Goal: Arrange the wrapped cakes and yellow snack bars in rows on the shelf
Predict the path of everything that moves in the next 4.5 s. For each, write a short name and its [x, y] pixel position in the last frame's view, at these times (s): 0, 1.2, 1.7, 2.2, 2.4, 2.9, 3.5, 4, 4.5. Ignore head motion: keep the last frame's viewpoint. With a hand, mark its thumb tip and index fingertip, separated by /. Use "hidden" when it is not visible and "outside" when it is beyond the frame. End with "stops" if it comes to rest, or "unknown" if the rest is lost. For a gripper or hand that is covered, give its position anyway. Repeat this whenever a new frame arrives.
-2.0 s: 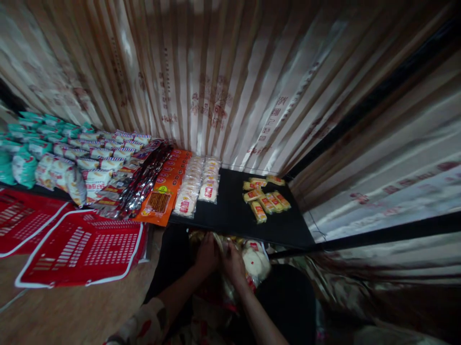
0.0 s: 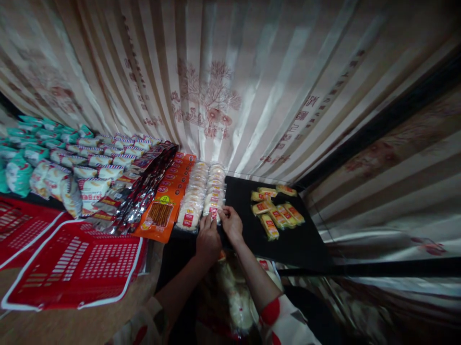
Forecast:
round white wrapped cake: hidden [255, 283] [255, 285] [250, 279] [241, 270] [228, 257] [216, 227] [213, 219] [213, 219]
left hand: [214, 231]/[217, 216] [249, 315]/[255, 294] unknown
right hand: [220, 210]/[221, 209] [260, 285]/[265, 270] [259, 281]/[261, 273] unknown

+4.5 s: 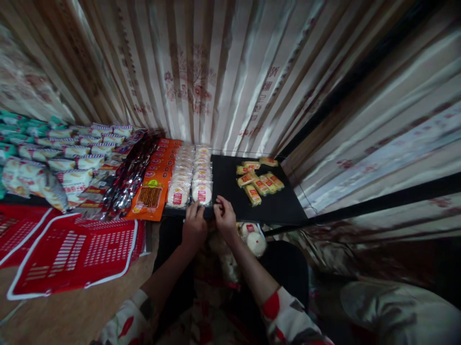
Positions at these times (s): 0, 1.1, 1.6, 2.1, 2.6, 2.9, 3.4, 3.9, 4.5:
round white wrapped cake: hidden [229, 241] [228, 235] [218, 237] [212, 235] [210, 219] [204, 207] [204, 203] [204, 198]
left hand: [202, 218]/[207, 209] [226, 251]/[226, 236] [221, 245]/[227, 242] [210, 235]/[209, 242] [210, 223]/[211, 225] [198, 218]/[198, 206] [197, 221]/[202, 209] [197, 216]/[203, 205] [202, 213]/[203, 201]
right hand: [217, 205]/[218, 198] [233, 232]/[234, 229] [233, 234]/[233, 230] [227, 237]/[219, 218] [218, 240]/[214, 228] [213, 227]/[212, 221] [207, 212]/[207, 207] [209, 206]/[209, 201] [209, 201]/[211, 196]

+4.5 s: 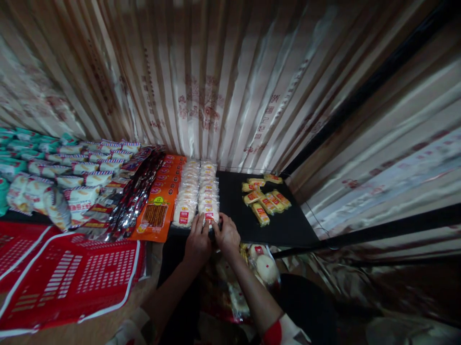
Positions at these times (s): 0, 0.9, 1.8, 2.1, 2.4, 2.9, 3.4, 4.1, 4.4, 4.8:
round white wrapped cake: [209, 217] [208, 208] [207, 204] stops
left hand: [209, 235]/[210, 221] [210, 228]/[213, 217] [208, 224]/[213, 210] [208, 224]/[213, 209] [209, 222]/[213, 207] [210, 224]/[213, 210] [189, 231]/[193, 217] [193, 223]/[193, 208] stops
right hand: [215, 221]/[218, 215] [207, 196]/[211, 186] [207, 168]/[206, 164] [205, 165]/[206, 162] [205, 166]/[205, 164] [211, 166]/[208, 162] [191, 182]/[188, 175] [186, 168]/[186, 167] [187, 163]/[188, 160] [187, 162]/[187, 163]

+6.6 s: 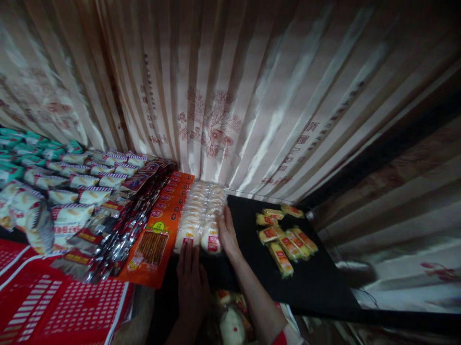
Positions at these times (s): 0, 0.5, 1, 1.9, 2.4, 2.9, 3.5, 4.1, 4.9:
round white wrapped cake: hidden hidden hidden outside outside outside outside outside [216, 280]
left hand: [198, 267]/[198, 246] [199, 267]/[198, 245] [198, 268]/[200, 246] outside outside unknown

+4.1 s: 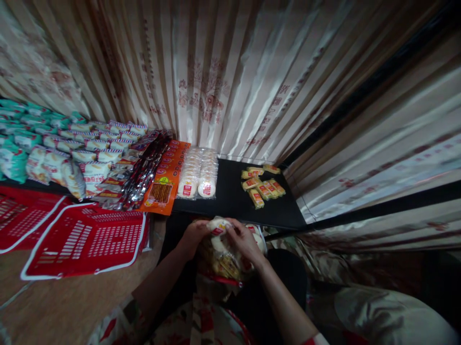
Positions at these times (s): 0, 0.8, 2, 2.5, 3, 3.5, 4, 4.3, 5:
round white wrapped cake: [218, 228] [210, 203] [207, 193] stops
round white wrapped cake: hidden hidden hidden [234, 271] [233, 255] [213, 233] [189, 202] [186, 195] [185, 193]
left hand: [215, 230]/[216, 226] [203, 211]/[201, 204] [204, 220]/[211, 211] [233, 269]/[236, 263] [230, 262]/[228, 258] [203, 230]/[208, 230] [181, 204]/[179, 196] [181, 204]/[179, 190] [185, 210]/[186, 198]
right hand: [227, 226]/[222, 222] [216, 202]/[218, 203] [235, 211]/[233, 207] [243, 266]/[239, 251] [238, 259]/[238, 247] [220, 233]/[220, 224] [197, 201]/[201, 187] [193, 194]/[197, 180] [210, 213]/[206, 207]

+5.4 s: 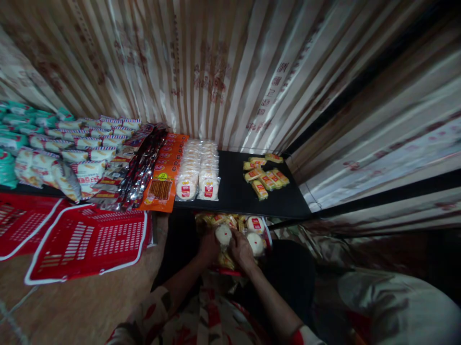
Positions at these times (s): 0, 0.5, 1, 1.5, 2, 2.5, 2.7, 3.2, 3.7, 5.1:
round white wrapped cake: [224, 235] [223, 236] [219, 227] [217, 216] [215, 220] [213, 210] [212, 197] [211, 196] [210, 192] [209, 192]
right hand: [235, 239]/[232, 229] [230, 233]/[228, 230] [228, 232]/[225, 223] [225, 212]/[224, 215] [221, 221]/[228, 210] [218, 211]/[217, 208] [216, 200]/[215, 199] [215, 198]/[218, 193] [214, 196]/[217, 189] [227, 245]/[226, 241]

